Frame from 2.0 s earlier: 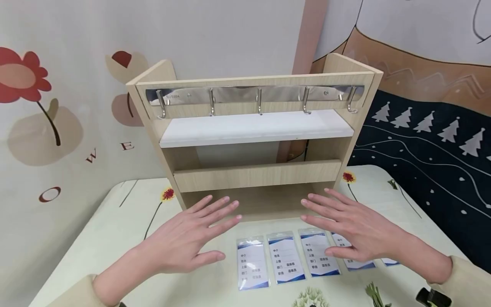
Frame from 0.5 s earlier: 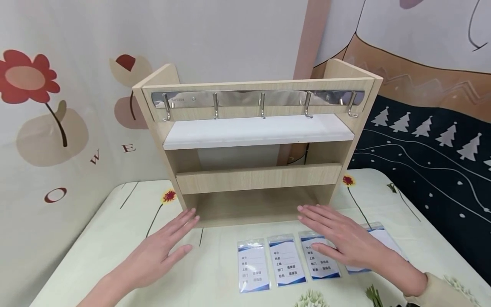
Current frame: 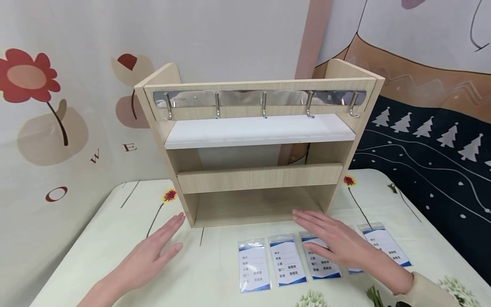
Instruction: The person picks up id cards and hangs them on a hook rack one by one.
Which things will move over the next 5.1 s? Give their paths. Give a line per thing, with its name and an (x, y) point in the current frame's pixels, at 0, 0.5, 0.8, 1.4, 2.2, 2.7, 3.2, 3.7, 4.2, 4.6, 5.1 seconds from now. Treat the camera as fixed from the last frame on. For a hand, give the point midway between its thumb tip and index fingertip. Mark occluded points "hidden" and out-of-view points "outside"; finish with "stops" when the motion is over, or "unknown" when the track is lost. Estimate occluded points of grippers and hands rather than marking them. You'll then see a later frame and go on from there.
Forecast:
left hand: (176, 231) (170, 224) (174, 221) (184, 218) stops
right hand: (292, 233) (280, 237) (274, 239) (262, 240) (253, 246) (250, 248) (248, 250) (248, 248) (248, 249) (248, 246) (247, 237)

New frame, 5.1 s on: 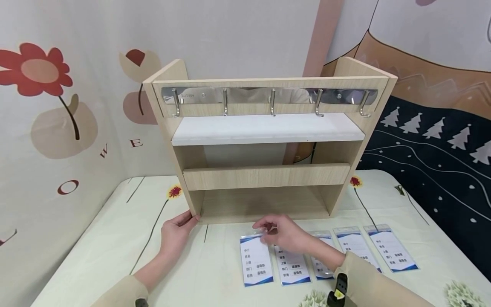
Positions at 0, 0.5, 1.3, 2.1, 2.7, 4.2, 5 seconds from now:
blue and white ID card in clear sleeve: (256, 258) (259, 242) (252, 219) (252, 204) (253, 191) (226, 168) (214, 151)
right hand: (251, 235) (254, 223) (252, 205) (256, 193) (258, 178) (231, 151) (219, 133)

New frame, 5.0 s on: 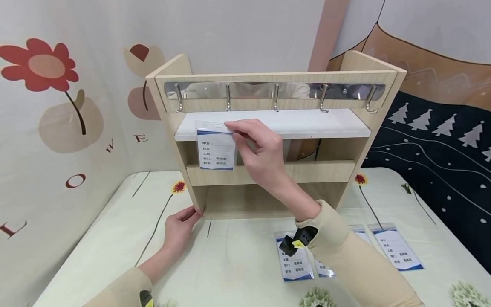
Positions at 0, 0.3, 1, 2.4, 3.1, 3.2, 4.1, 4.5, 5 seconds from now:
blue and white ID card in clear sleeve: (216, 147) (207, 147) (203, 145) (181, 137) (179, 138) (180, 138) (183, 139) stops
right hand: (221, 129) (214, 129) (206, 127) (184, 117) (182, 112) (181, 112) (186, 111) (196, 124) (234, 172)

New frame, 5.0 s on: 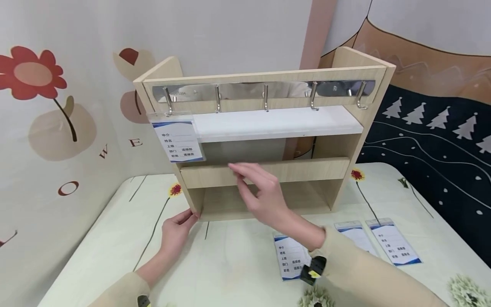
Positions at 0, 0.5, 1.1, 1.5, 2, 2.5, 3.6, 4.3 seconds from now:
right hand: (227, 173) (278, 204) (287, 222) (285, 227) (284, 229) (283, 231) stops

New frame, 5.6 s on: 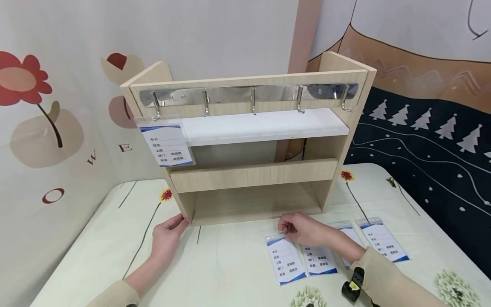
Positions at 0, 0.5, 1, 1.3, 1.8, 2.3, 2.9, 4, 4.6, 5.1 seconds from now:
blue and white ID card in clear sleeve: (285, 259) (282, 251) (277, 244) (274, 239) (269, 230) (267, 217) (265, 201) (242, 178) (226, 166) (215, 155)
right hand: (276, 237) (273, 229) (272, 222) (271, 220) (268, 214) (269, 202) (269, 185) (246, 160) (230, 148) (218, 135)

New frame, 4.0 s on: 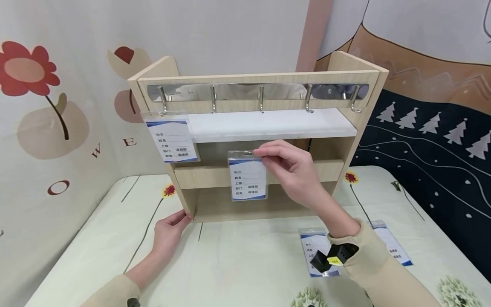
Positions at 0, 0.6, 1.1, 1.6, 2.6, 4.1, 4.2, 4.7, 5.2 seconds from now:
blue and white ID card in clear sleeve: (248, 177) (232, 164) (221, 152) (213, 144) (212, 140) (212, 144) (212, 144) (216, 139) (217, 137)
right hand: (252, 159) (237, 146) (224, 132) (215, 123) (214, 115) (216, 115) (217, 114) (218, 116) (240, 140)

